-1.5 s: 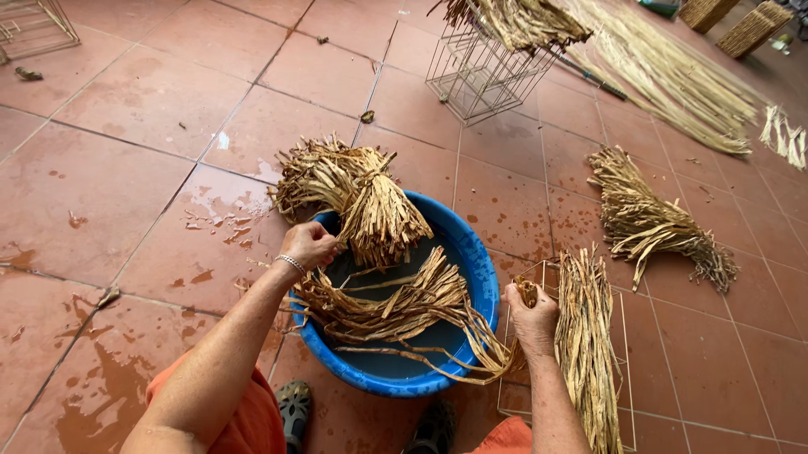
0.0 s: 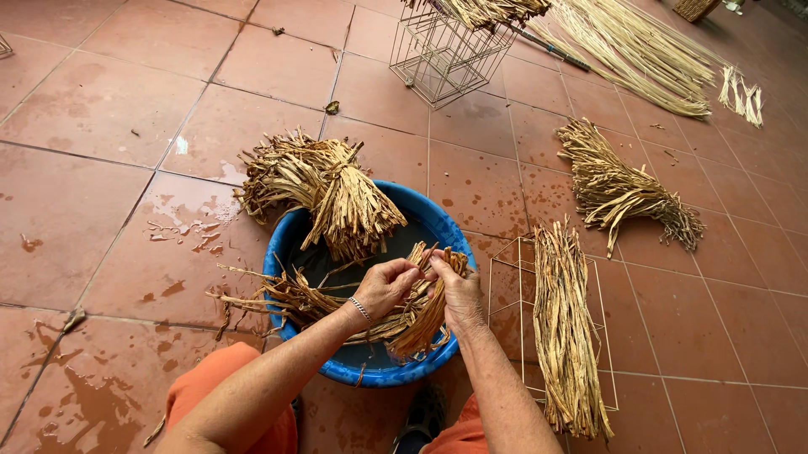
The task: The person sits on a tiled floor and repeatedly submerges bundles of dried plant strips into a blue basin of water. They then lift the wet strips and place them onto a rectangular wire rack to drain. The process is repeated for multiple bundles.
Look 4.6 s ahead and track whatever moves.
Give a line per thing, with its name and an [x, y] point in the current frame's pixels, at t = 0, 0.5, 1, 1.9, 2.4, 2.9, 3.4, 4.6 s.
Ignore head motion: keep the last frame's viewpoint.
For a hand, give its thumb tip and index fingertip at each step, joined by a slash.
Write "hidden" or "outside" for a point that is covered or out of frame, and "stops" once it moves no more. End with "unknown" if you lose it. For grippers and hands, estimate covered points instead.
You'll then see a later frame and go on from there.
gathered bundle of dried plant strips: [424, 318] [436, 301] [484, 292] [532, 326] [543, 332] [514, 337] [479, 343] [471, 303]
left hand: [416, 271]/[422, 276] [435, 268]/[437, 279] [445, 300]/[446, 312] [397, 334]/[393, 346] [392, 355]/[390, 352] [377, 296]/[371, 293] [406, 275]/[412, 269] [472, 283]/[468, 287]
right hand: [436, 256]/[434, 253] [456, 245]/[450, 247] [545, 253]/[537, 254] [638, 314]/[632, 316] [631, 303]/[624, 308] [584, 295]/[575, 305] [501, 285]/[495, 286] [496, 255]/[488, 257]

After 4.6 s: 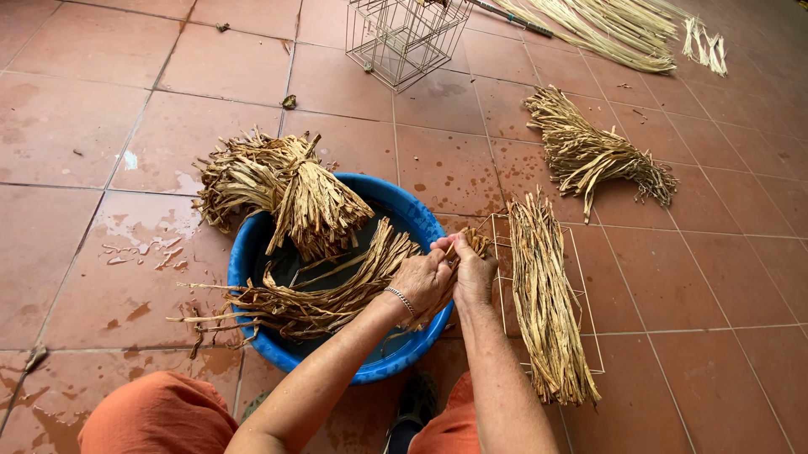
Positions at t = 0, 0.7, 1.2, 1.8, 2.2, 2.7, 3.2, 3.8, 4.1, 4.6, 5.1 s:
gathered bundle of dried plant strips: [444, 284] [497, 288] [480, 303] [482, 312] [451, 310] [440, 295] [451, 270] [478, 291] [501, 293] [533, 291] [526, 304]
loose bunch of dried plant strips: [333, 300] [333, 300] [333, 300] [333, 300] [333, 300] [333, 300] [333, 300] [333, 300] [333, 300] [338, 304] [360, 315]
left hand: [443, 264]/[440, 268] [387, 328]/[384, 330] [338, 326]/[348, 317] [350, 282]/[343, 280] [378, 266]/[379, 265] [424, 269]/[428, 270] [437, 272]/[443, 272] [388, 321]/[384, 320] [358, 331]/[352, 328] [327, 342]/[329, 329] [351, 360]/[344, 320]
right hand: [464, 232]/[456, 235] [576, 253]/[566, 255] [549, 242]/[538, 255] [515, 257]/[519, 260] [464, 249]/[461, 248] [445, 238]/[439, 238] [468, 233]/[461, 236] [543, 244]/[533, 244] [581, 256]/[571, 255] [639, 263]/[627, 265] [614, 263]/[602, 264]

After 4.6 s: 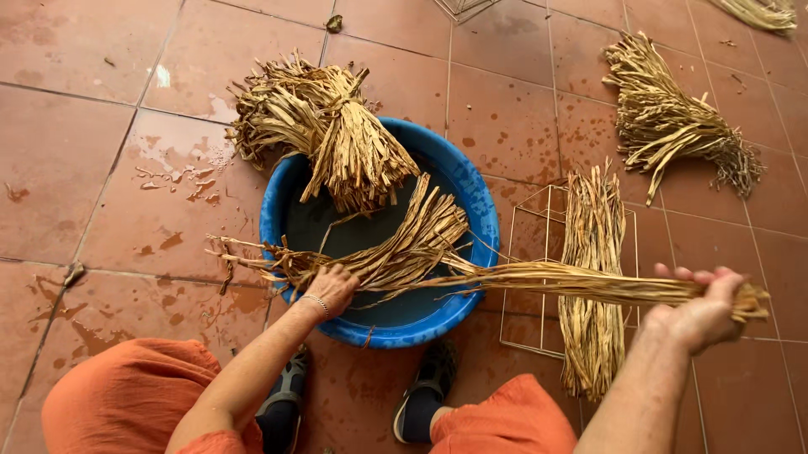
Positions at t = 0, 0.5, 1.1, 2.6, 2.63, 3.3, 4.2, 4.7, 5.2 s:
gathered bundle of dried plant strips: [587, 284] [577, 298] [576, 273] [487, 273] [482, 273] [480, 251] [526, 272] [550, 285] [566, 305]
loose bunch of dried plant strips: [369, 262] [389, 275] [315, 221] [270, 251] stops
left hand: [352, 295]/[355, 283] [374, 315]/[370, 274] [311, 219]/[311, 215] [404, 235]/[406, 231] [411, 232]/[413, 227] [476, 229]/[481, 230] [457, 288]/[456, 295] [434, 299]/[433, 305] [412, 305]/[409, 312]
right hand: [731, 277]/[713, 277] [701, 274]/[684, 271] [741, 275]/[719, 271] [505, 218]/[498, 218] [495, 218]/[488, 218] [500, 200]/[494, 203] [605, 228]/[594, 229] [649, 259]/[640, 259] [674, 296]/[672, 290]

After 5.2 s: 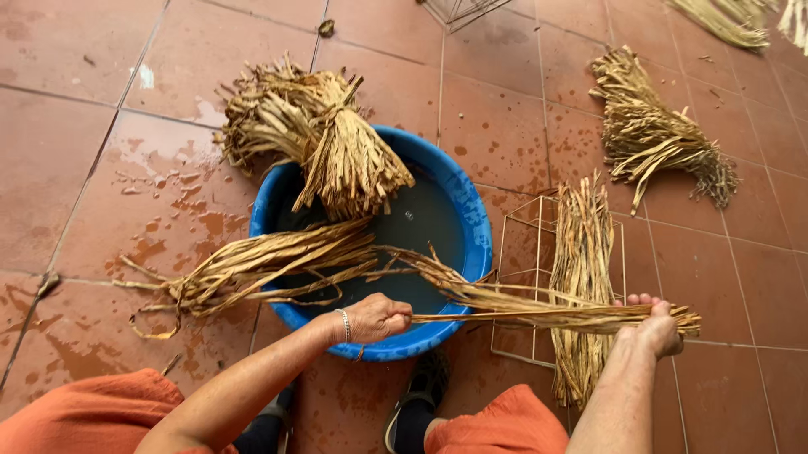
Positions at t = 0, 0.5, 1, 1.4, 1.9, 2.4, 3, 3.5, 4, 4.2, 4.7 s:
gathered bundle of dried plant strips: [555, 314] [538, 300] [520, 290] [490, 289] [479, 263] [498, 247] [503, 267] [519, 287] [530, 298] [545, 309] [553, 319]
left hand: [405, 316]/[401, 322] [370, 311]/[367, 312] [352, 269]/[351, 268] [374, 246]/[376, 239] [480, 230]/[480, 226] [492, 245]/[492, 244] [482, 284]/[481, 293] [444, 309]/[445, 313] [407, 305]/[404, 315] [392, 304]/[389, 316] [351, 292]/[349, 303]
right hand: [659, 307]/[657, 301] [622, 267]/[622, 266] [592, 241]/[584, 244] [520, 232]/[517, 234] [493, 217]/[483, 210] [521, 210]/[513, 212] [561, 226]/[558, 227] [610, 260]/[605, 260] [640, 288]/[635, 289] [650, 303]/[650, 301] [666, 327]/[672, 328]

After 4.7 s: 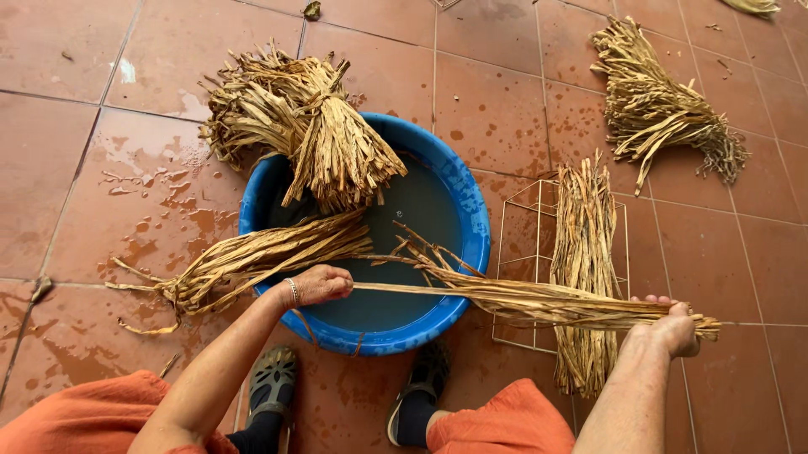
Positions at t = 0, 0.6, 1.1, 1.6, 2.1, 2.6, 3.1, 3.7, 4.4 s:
gathered bundle of dried plant strips: [555, 304] [532, 254] [468, 231] [390, 290] [391, 283] [395, 271] [387, 282] [375, 306] [368, 311]
left hand: [347, 285]/[347, 295] [428, 318]/[423, 227] [398, 270]/[389, 263] [343, 327]/[346, 314] [353, 314]/[349, 313] [361, 311]/[361, 303] [352, 309]/[356, 299] [365, 333]/[342, 329] [342, 342]/[322, 336]
right hand: [673, 309]/[679, 310] [624, 204]/[616, 202] [577, 173]/[567, 180] [424, 243]/[434, 237] [414, 248]/[414, 254] [374, 267]/[416, 275] [394, 258]/[397, 263] [412, 247]/[412, 254] [442, 252]/[431, 268]

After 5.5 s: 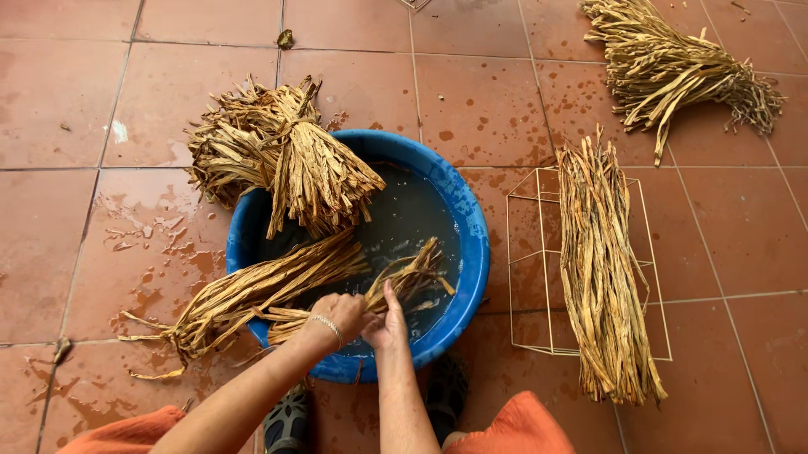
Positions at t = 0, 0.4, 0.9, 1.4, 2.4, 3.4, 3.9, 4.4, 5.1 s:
gathered bundle of dried plant strips: [376, 294] [358, 308] [361, 272] [365, 264] [384, 266] [643, 221] [632, 274] [605, 276] [599, 256]
left hand: [372, 316]/[358, 302] [335, 344]/[320, 333] [310, 312]/[299, 313] [314, 309]/[306, 306] [314, 326]/[302, 328] [560, 167]/[637, 126] [405, 302]/[408, 286] [354, 327]/[354, 314] [314, 334]/[313, 324]
right hand: [387, 283]/[376, 292] [419, 246]/[419, 250] [465, 204]/[456, 204] [465, 164]/[461, 157] [486, 153]/[485, 178] [731, 348]/[737, 352] [698, 370]/[704, 373] [641, 384]/[646, 376] [617, 338]/[639, 318]

